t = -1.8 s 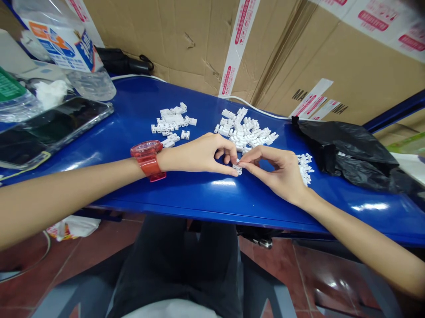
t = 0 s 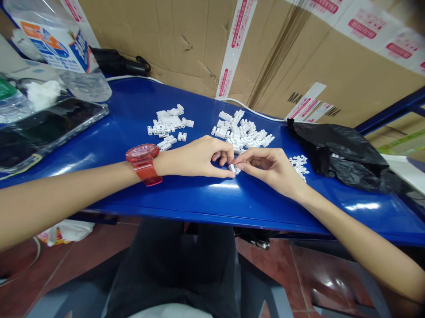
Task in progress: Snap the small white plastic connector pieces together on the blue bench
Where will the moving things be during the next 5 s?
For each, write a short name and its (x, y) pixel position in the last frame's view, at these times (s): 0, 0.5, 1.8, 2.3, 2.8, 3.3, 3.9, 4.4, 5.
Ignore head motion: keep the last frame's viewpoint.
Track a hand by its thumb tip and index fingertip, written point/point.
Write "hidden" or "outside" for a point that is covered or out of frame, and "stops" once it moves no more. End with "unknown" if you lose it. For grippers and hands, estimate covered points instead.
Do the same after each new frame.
tiny white plastic clip: hidden hidden (268, 172) (250, 165) (241, 167) (238, 163) (232, 165) hidden hidden
left hand: (234, 177)/(228, 169) (211, 122)/(207, 110) (227, 167)/(229, 163) (231, 166)/(231, 166) (234, 165)/(235, 162) (235, 175)/(226, 165) (234, 171)/(228, 168) (233, 169)/(230, 164) (231, 169)/(243, 164)
right hand: (238, 168)/(235, 166) (277, 142)/(273, 139) (270, 172)/(270, 175) (254, 167)/(251, 169) (244, 169)/(240, 168) (243, 166)/(240, 165) (239, 167)/(238, 173) (250, 162)/(241, 158) (299, 155)/(293, 158)

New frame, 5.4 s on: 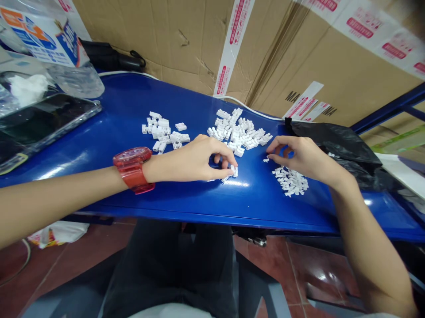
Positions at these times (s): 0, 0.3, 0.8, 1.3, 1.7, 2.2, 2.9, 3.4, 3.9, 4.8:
white plastic connector housing: (225, 179) (225, 179) (225, 179) (225, 179) (225, 179) (225, 179) (227, 175) (233, 177) (227, 180) (227, 171)
tiny white plastic clip: (266, 160) (266, 160) (240, 165) (236, 170) (237, 169) (234, 166) hidden hidden hidden hidden
tiny white plastic clip: hidden hidden hidden hidden hidden hidden (266, 160) (240, 169) (230, 166) (229, 162)
left hand: (234, 173)/(237, 172) (235, 171)/(237, 169) (239, 175)/(234, 169) (237, 178)/(229, 172) (237, 177)/(229, 171) (237, 173)/(229, 167) (224, 172)/(232, 171) (234, 182)/(228, 175) (224, 181)/(221, 178) (225, 176)/(221, 170)
right hand: (269, 157)/(269, 157) (269, 156)/(271, 159) (242, 168)/(240, 167) (238, 170)/(236, 170) (237, 168)/(236, 170) (236, 167)/(237, 167) (267, 158)/(267, 156) (244, 172)/(243, 170) (233, 168)/(227, 167) (233, 164)/(230, 166)

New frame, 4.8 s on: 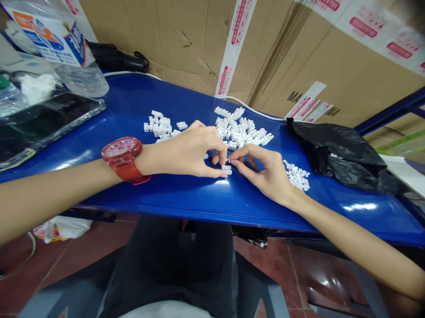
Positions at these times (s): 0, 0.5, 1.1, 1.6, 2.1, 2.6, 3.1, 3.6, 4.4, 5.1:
white plastic connector housing: (226, 170) (226, 169) (227, 169) (229, 170) (231, 169) (231, 170) (204, 154) hidden hidden hidden
white plastic connector housing: hidden hidden hidden hidden hidden hidden (223, 144) (221, 165) (231, 173) (232, 174)
tiny white plastic clip: hidden hidden hidden (283, 161) (234, 167) (234, 169) hidden hidden hidden hidden
tiny white plastic clip: hidden hidden hidden hidden hidden hidden hidden hidden (249, 176) (233, 169)
left hand: (224, 174)/(220, 168) (225, 172)/(220, 168) (226, 176)/(218, 168) (229, 173)/(228, 171) (231, 176)/(226, 168) (232, 175)/(227, 168) (206, 160)/(210, 153) (222, 174)/(225, 165) (232, 180)/(224, 171) (234, 181)/(226, 172)
right hand: (233, 162)/(230, 164) (233, 168)/(231, 173) (240, 170)/(234, 168) (277, 157)/(281, 161) (234, 166)/(235, 167) (232, 168)/(236, 170) (264, 148)/(267, 151) (272, 174)/(272, 172) (253, 179)/(254, 180) (239, 172)/(237, 177)

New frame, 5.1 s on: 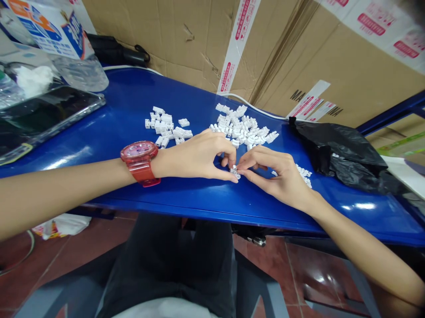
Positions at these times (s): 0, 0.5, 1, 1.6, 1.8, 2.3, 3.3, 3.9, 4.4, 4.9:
white plastic connector housing: hidden hidden hidden hidden hidden hidden (226, 141) (226, 141) (233, 178) (232, 177)
tiny white plastic clip: hidden hidden (268, 170) (239, 172) (239, 173) hidden hidden hidden hidden hidden
tiny white plastic clip: hidden hidden hidden hidden hidden hidden (265, 165) (248, 159) (239, 175) (237, 177)
left hand: (237, 180)/(229, 170) (239, 184)/(227, 171) (238, 183)/(236, 174) (237, 181)/(229, 172) (236, 181)/(229, 173) (232, 174)/(240, 168) (207, 148)/(203, 138) (233, 170)/(235, 166) (236, 187)/(229, 175) (239, 187)/(229, 174)
right hand: (242, 171)/(240, 176) (259, 167)/(253, 163) (267, 173)/(269, 174) (241, 170)/(239, 172) (237, 173)/(236, 172) (286, 182)/(281, 174) (269, 166)/(265, 165) (254, 164)/(249, 162) (244, 180)/(241, 181) (245, 181)/(240, 184)

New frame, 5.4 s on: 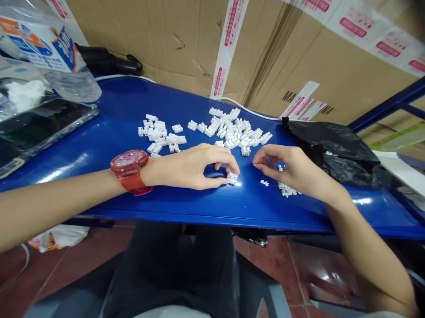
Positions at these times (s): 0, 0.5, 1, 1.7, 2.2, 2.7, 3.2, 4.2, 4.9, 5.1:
white plastic connector housing: (232, 178) (230, 172) (230, 170) hidden hidden hidden hidden hidden hidden hidden
white plastic connector housing: hidden hidden hidden (215, 141) (218, 168) (228, 175) (226, 175) (231, 177) stops
tiny white plastic clip: (254, 165) (238, 172) (233, 169) hidden hidden hidden hidden hidden hidden hidden
tiny white plastic clip: (264, 183) hidden hidden hidden (262, 175) (232, 172) hidden hidden hidden hidden
tiny white plastic clip: hidden hidden hidden hidden hidden hidden hidden hidden (287, 174) (281, 167)
left hand: (227, 180)/(240, 179) (231, 181)/(230, 166) (233, 178)/(225, 171) (198, 159)/(202, 137) (217, 175)/(213, 165) (233, 185)/(227, 175) (237, 189)/(222, 174) (229, 183)/(225, 176) stops
right hand: (256, 168)/(253, 168) (242, 175)/(240, 176) (236, 171)/(236, 176) (243, 163)/(236, 141) (261, 177)/(261, 178) (234, 171)/(233, 174) (242, 164)/(247, 160) (288, 170)/(280, 170) (291, 174)/(287, 175) (282, 169)/(281, 172)

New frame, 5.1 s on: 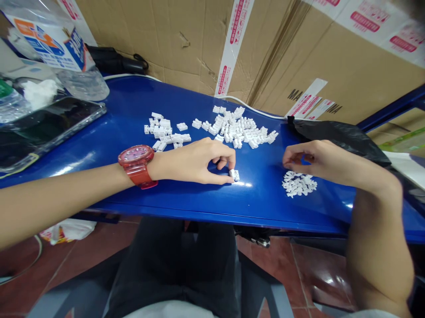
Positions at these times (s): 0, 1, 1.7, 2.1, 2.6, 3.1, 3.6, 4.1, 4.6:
white plastic connector housing: (234, 176) (236, 176) (237, 174) (238, 175) (185, 137) hidden hidden hidden hidden
white plastic connector housing: hidden hidden hidden hidden (219, 139) (228, 163) (232, 172) stops
tiny white plastic clip: (286, 166) (273, 168) (244, 172) (241, 174) hidden hidden hidden hidden hidden
tiny white plastic clip: hidden hidden hidden hidden hidden hidden (248, 166) (235, 168) hidden
left hand: (233, 181)/(229, 174) (233, 180)/(230, 174) (236, 181)/(231, 174) (236, 181)/(230, 175) (187, 142)/(181, 131) (237, 171)/(235, 161) (230, 174)/(230, 168) (230, 174)/(226, 169) (222, 171)/(247, 169)
right hand: (286, 168)/(285, 171) (273, 169)/(272, 170) (245, 172)/(246, 171) (239, 173)/(240, 173) (256, 135)/(257, 139) (281, 166)/(274, 163) (249, 163)/(248, 167) (234, 164)/(236, 166) (259, 160)/(256, 159)

